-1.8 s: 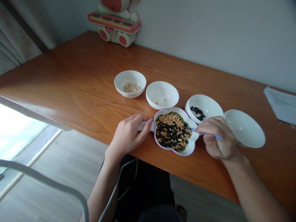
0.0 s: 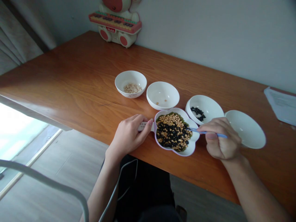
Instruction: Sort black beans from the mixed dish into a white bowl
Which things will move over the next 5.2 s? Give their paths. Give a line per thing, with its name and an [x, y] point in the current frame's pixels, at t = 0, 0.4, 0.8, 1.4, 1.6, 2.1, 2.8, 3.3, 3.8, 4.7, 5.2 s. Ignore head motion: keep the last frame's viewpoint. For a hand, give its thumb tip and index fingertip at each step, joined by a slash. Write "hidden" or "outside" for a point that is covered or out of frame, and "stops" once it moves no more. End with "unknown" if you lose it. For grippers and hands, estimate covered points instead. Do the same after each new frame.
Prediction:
blue tweezers: [207, 133] [217, 134] [209, 132] [241, 133] [245, 132] [216, 133] [212, 131] [213, 132] [209, 130] [240, 132] [214, 131]
right hand: [203, 131]/[197, 133] [215, 133]/[204, 129] [206, 132]/[197, 131] [236, 132]/[228, 121] [244, 133]/[235, 123] [216, 130]/[207, 134] [209, 128]/[203, 131] [212, 129]/[203, 132] [207, 128]/[199, 131] [238, 130]/[224, 124] [212, 129]/[205, 130]

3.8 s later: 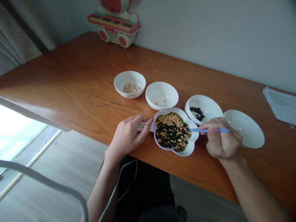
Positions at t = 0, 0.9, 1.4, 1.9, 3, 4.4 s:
blue tweezers: [208, 130] [239, 131] [213, 131] [206, 130] [237, 123] [195, 111]
left hand: [151, 121]/[144, 131] [150, 122]/[145, 130] [151, 121]/[147, 129] [150, 122]/[147, 128] [150, 121]/[147, 128] [148, 119]/[144, 124]
right hand: [206, 128]/[198, 131] [237, 129]/[223, 124] [211, 129]/[204, 130] [204, 127]/[199, 130] [239, 123]/[227, 117] [187, 112]/[193, 115]

